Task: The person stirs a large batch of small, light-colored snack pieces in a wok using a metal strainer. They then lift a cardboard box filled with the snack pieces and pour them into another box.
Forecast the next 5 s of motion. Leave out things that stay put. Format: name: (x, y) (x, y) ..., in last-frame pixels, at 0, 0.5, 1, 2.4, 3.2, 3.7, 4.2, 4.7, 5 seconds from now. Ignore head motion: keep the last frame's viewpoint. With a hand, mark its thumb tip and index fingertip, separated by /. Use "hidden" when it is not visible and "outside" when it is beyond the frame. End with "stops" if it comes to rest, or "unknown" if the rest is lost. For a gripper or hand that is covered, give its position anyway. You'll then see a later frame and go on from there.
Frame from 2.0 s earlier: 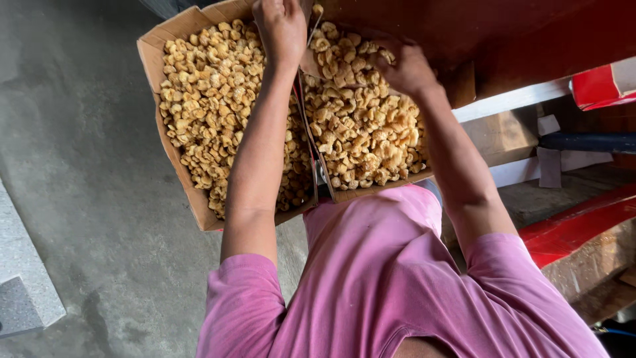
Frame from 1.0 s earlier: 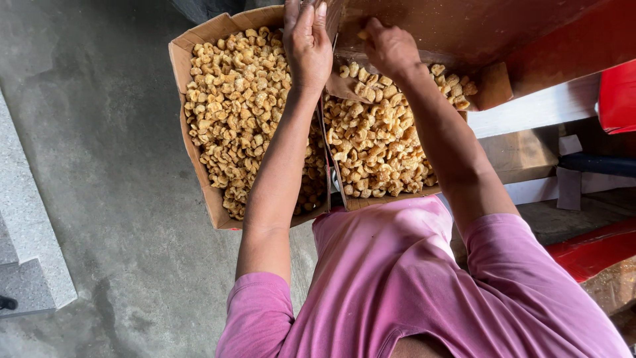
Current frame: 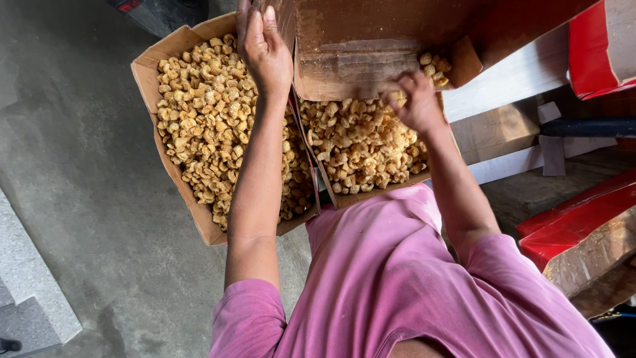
red cardboard box with brown paper lining: (407, 35) (413, 28) (405, 25) (622, 155) outside stops
left hand: (270, 16)/outside (275, 16)/(276, 2) (279, 17)/(285, 15) (499, 134)/(491, 136) (489, 47)/(472, 22) outside outside outside/(627, 90) (586, 194)/(577, 204)
right hand: (385, 89)/(389, 76) (404, 87)/(409, 69) (444, 88)/(447, 75) outside (600, 63)/(626, 52) outside outside (580, 132)/(583, 158) (569, 208)/(578, 230)

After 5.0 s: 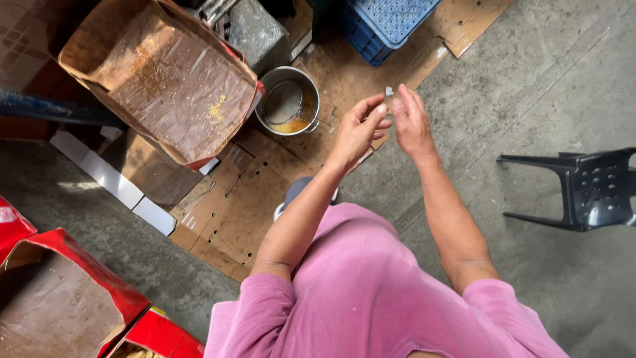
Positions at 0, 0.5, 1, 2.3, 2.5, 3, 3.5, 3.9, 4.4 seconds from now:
left hand: (381, 111)/(383, 100) (398, 40)/(392, 19) (386, 5)/outside outside outside outside outside stops
right hand: (391, 108)/(402, 86) (450, 36)/(467, 5) outside outside outside outside outside outside outside

